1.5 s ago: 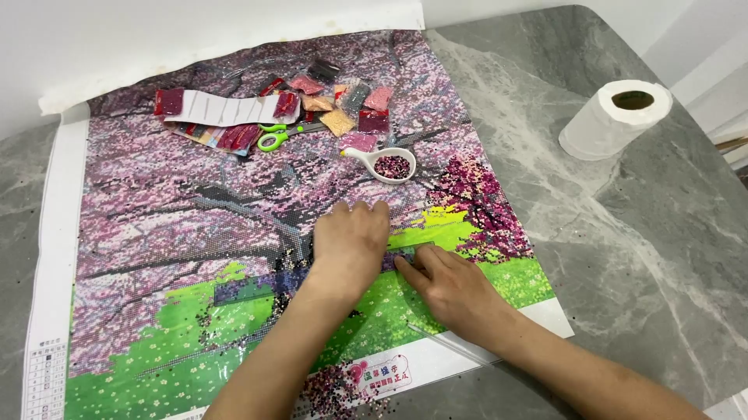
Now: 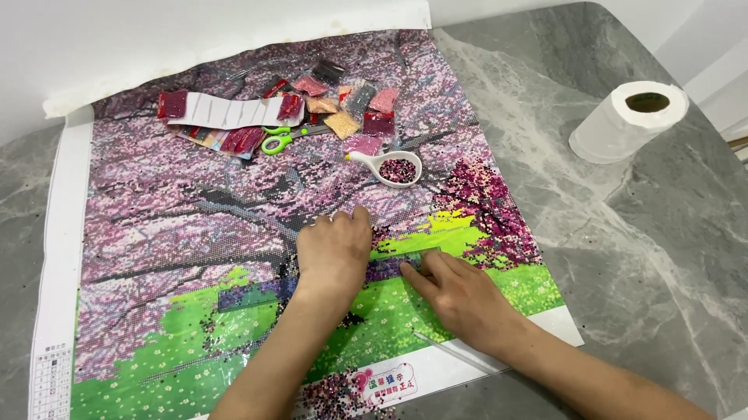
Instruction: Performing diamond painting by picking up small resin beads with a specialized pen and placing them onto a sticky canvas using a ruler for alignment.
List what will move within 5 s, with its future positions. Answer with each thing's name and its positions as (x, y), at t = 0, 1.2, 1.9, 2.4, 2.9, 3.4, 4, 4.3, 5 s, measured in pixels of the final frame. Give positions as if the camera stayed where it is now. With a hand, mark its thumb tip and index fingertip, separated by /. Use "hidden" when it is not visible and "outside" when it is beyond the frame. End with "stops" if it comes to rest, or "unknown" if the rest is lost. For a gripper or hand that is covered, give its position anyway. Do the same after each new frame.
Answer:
left hand: (343, 258)/(350, 231) (342, 252)/(353, 229) (341, 252)/(354, 230) (345, 243)/(353, 236) stops

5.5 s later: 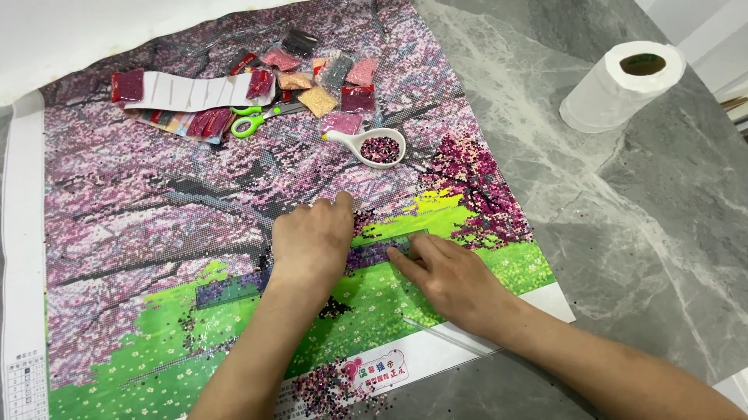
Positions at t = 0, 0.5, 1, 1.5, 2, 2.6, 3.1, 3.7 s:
left hand: (326, 234)/(337, 226) (325, 232)/(336, 224) (325, 233)/(336, 223) (353, 225)/(364, 210) (318, 225)/(331, 205) (318, 241)/(337, 205) (311, 248)/(327, 200) (318, 243)/(322, 202)

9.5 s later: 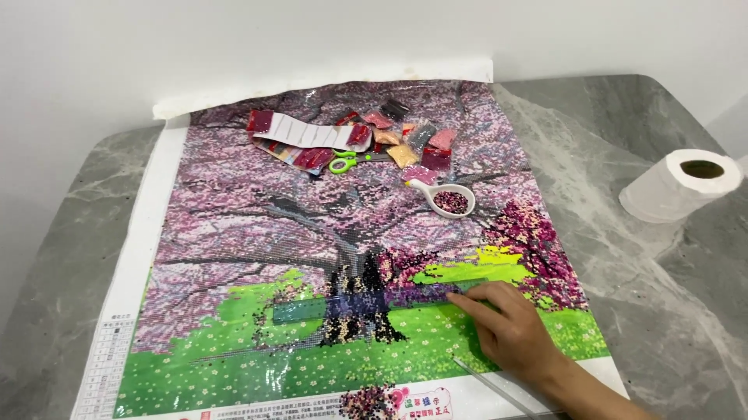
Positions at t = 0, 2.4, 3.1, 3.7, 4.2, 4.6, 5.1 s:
translucent white diamond painting pen: (493, 387) (493, 387) (427, 346) (388, 319) (391, 311) (392, 299) (390, 268)
right hand: (477, 307)/(450, 296) (470, 311)/(474, 285) (518, 285)/(555, 272) (493, 302)/(513, 275) (488, 295)/(508, 270) (487, 288)/(504, 262) (490, 276)/(505, 258)

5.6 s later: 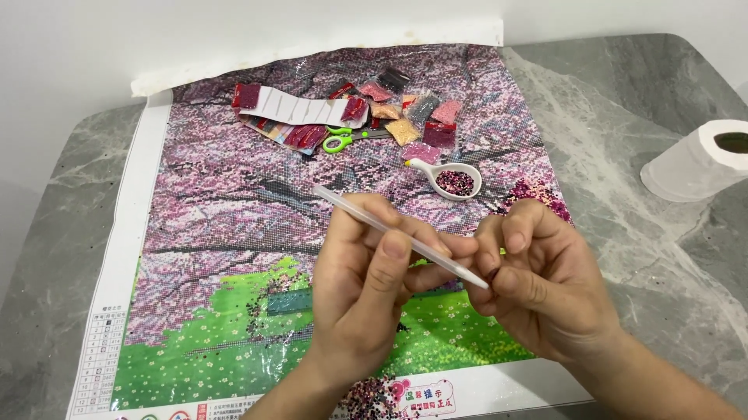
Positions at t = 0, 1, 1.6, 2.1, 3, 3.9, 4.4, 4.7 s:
translucent white diamond painting pen: (401, 237) (413, 242) (380, 299) (398, 300) (389, 284) (408, 303) (422, 313) (420, 313)
left hand: (398, 242)/(401, 226) (402, 236)/(397, 233) (395, 304)/(408, 298) (416, 298)/(415, 300) (394, 285)/(403, 288) (413, 303)/(422, 308) (422, 311)/(433, 314) (421, 311)/(430, 313)
right hand: (499, 279)/(514, 252) (504, 283)/(528, 253) (531, 277)/(551, 253) (474, 288)/(474, 275) (483, 280)/(452, 270) (463, 357)/(470, 328) (471, 359)/(470, 345) (475, 357)/(474, 343)

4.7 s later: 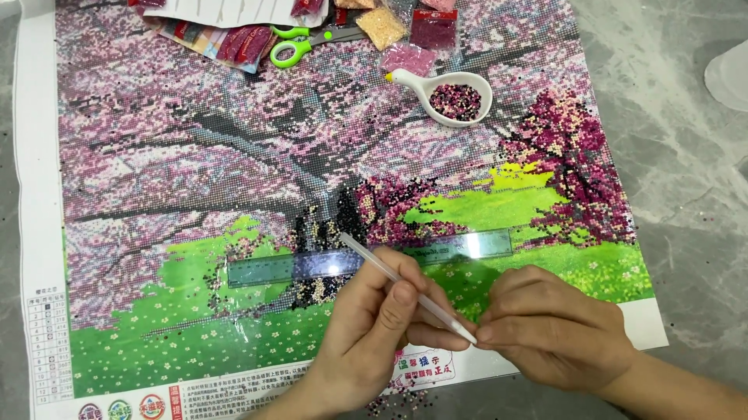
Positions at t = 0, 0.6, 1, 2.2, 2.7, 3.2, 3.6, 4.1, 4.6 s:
translucent white diamond painting pen: (409, 288) (403, 287) (393, 268) (389, 263) (402, 266) (410, 270) (407, 272) (410, 271) (417, 275)
left hand: (410, 290)/(423, 287) (404, 288)/(415, 283) (419, 274)/(425, 266) (393, 274)/(403, 258) (409, 272)/(417, 269) (414, 274)/(419, 270) (409, 277)/(416, 269) (413, 276)/(420, 267) (420, 277)/(425, 273)
right hand: (482, 343)/(481, 327) (489, 333)/(487, 318) (478, 260)/(477, 249) (456, 258)/(461, 243) (458, 320)/(477, 297) (472, 320)/(476, 305) (477, 321)/(479, 306) (480, 322)/(478, 308) (480, 327)/(480, 314)

